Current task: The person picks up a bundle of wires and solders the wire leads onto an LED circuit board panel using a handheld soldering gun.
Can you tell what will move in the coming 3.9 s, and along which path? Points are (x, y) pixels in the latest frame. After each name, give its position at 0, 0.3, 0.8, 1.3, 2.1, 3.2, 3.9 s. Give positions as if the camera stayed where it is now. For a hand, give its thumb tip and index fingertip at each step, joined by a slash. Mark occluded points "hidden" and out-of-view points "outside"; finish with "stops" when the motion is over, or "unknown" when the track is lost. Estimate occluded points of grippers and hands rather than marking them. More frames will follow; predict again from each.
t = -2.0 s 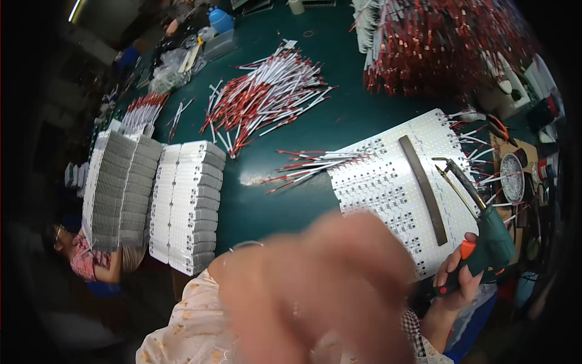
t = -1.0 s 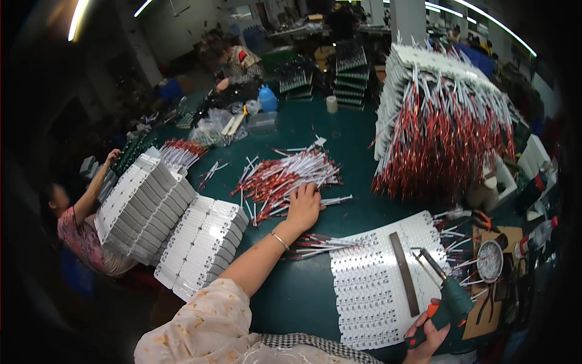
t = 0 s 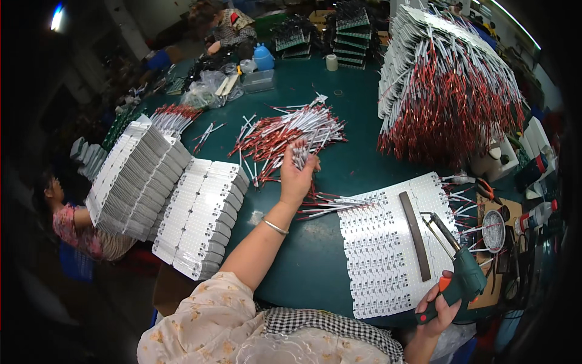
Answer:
green soldering gun: (466, 268) (465, 267) (465, 267) (468, 245) (453, 250) (467, 244) (433, 230)
bundle of red and white wires: (301, 157) (300, 153) (301, 152) (366, 242) (330, 232) (357, 208) (362, 214)
single red and white wire: hidden hidden hidden (401, 249) (372, 277) hidden hidden
left hand: (315, 154)/(306, 141) (317, 152)/(308, 143) (312, 148)/(312, 146) (375, 249)/(379, 240) (347, 234)/(346, 221) (356, 209)/(372, 196) (361, 210)/(375, 198)
right hand: (441, 294)/(449, 271) (441, 293)/(447, 271) (440, 293)/(447, 269) (429, 266)/(446, 238) (411, 275)/(433, 248) (448, 271)/(453, 253) (411, 257)/(418, 241)

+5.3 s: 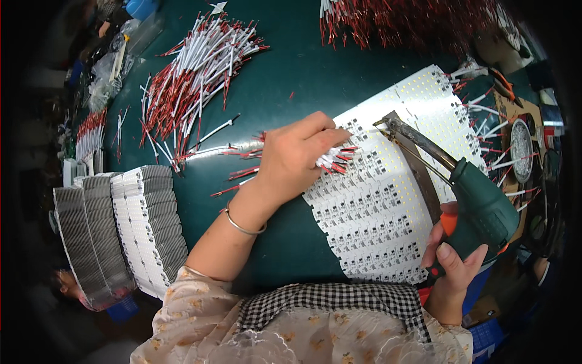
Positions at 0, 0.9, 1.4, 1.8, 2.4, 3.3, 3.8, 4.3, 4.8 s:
green soldering gun: (475, 193) (445, 201) (465, 198) (447, 198) (548, 249) (509, 260) (437, 242) (413, 226) (404, 224)
bundle of red and white wires: (320, 157) (325, 158) (325, 158) (324, 160) (318, 157) (275, 205) (284, 211) stops
left hand: (325, 145)/(341, 135) (331, 148)/(347, 136) (335, 147)/(346, 137) (334, 148)/(346, 136) (322, 147)/(342, 134) (271, 201)/(293, 184) (283, 202)/(297, 190) stops
right hand: (448, 242)/(455, 203) (408, 250)/(421, 215) (426, 248)/(439, 208) (411, 245)/(425, 210) (531, 264)/(536, 227) (468, 299)/(487, 248) (402, 288)/(420, 241) (381, 277)/(396, 237) (374, 271)/(387, 236)

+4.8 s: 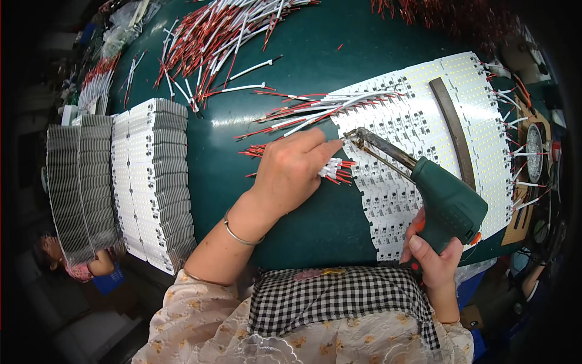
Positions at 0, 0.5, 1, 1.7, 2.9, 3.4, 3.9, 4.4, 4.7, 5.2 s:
green soldering gun: (442, 191) (436, 189) (465, 200) (440, 202) (487, 200) (471, 191) (454, 188) (449, 188) (444, 188) (441, 190)
bundle of red and white wires: (320, 167) (322, 165) (322, 165) (318, 165) (317, 152) (324, 151) (323, 156) (328, 158) stops
left hand: (316, 160)/(336, 143) (312, 159)/(335, 145) (315, 159)/(337, 145) (316, 158)/(337, 147) (326, 146)/(338, 132) (315, 141)/(346, 127) (321, 150)/(344, 139) (323, 149)/(346, 140) (318, 152)/(346, 140) (318, 154)/(348, 140)
right hand: (411, 239)/(421, 205) (406, 234)/(416, 204) (427, 252)/(437, 211) (407, 250)/(418, 217) (451, 254)/(458, 211) (437, 245)/(446, 202) (426, 236)/(433, 201) (420, 236)/(427, 203) (415, 236)/(422, 204) (411, 237)/(420, 206)

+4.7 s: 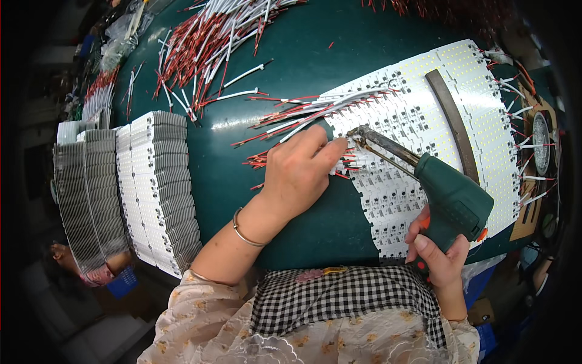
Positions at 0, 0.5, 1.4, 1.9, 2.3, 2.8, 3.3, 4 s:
green soldering gun: (446, 187) (442, 189) (453, 202) (444, 202) (463, 199) (491, 196) (482, 193) (463, 189)
bundle of red and white wires: (326, 163) (325, 163) (319, 162) (321, 161) (321, 163) (308, 152) (322, 156) (326, 163)
left hand: (315, 154)/(342, 141) (315, 156)/(343, 141) (321, 150)/(341, 146) (313, 151)/(341, 144) (316, 151)/(343, 144) (306, 141)/(323, 122) (315, 147)/(343, 121) (322, 153)/(348, 137)
right hand: (416, 237)/(424, 203) (412, 238)/(421, 206) (423, 249)/(433, 212) (416, 247)/(423, 216) (429, 245)/(436, 211) (453, 249)/(460, 205) (446, 247)/(457, 200) (430, 242)/(440, 197)

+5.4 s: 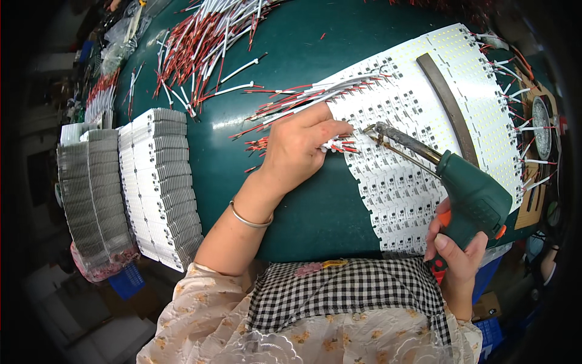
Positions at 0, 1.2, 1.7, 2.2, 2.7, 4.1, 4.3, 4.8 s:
green soldering gun: (467, 185) (487, 173) (498, 173) (481, 173) (467, 167) (473, 184) (467, 184) (471, 182)
left hand: (314, 138)/(344, 128) (313, 140)/(347, 128) (328, 131)/(347, 116) (321, 133)/(350, 120) (322, 134)/(351, 121) (322, 133)/(356, 124) (323, 134)/(355, 125) (327, 131)/(355, 124)
right hand: (437, 238)/(446, 197) (453, 228)/(457, 185) (465, 233)/(467, 183) (449, 230)/(454, 185) (436, 223)/(445, 179) (443, 234)/(452, 194) (438, 235)/(447, 194) (436, 229)/(443, 194)

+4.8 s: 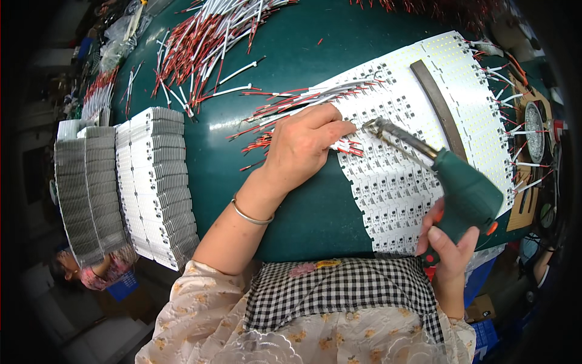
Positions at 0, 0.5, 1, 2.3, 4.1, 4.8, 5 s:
green soldering gun: (462, 184) (496, 181) (498, 178) (472, 174) (471, 171) (476, 185) (469, 184)
bundle of red and white wires: (325, 145) (324, 145) (328, 126) (337, 141) stops
left hand: (321, 133)/(349, 127) (313, 132)/(340, 121) (330, 121)/(343, 110) (324, 132)/(354, 121) (326, 133)/(357, 122) stops
right hand: (427, 229)/(434, 195) (471, 233)/(469, 185) (474, 228)/(472, 182) (440, 230)/(449, 186) (436, 220)/(438, 188) (447, 236)/(454, 194) (443, 232)/(449, 194)

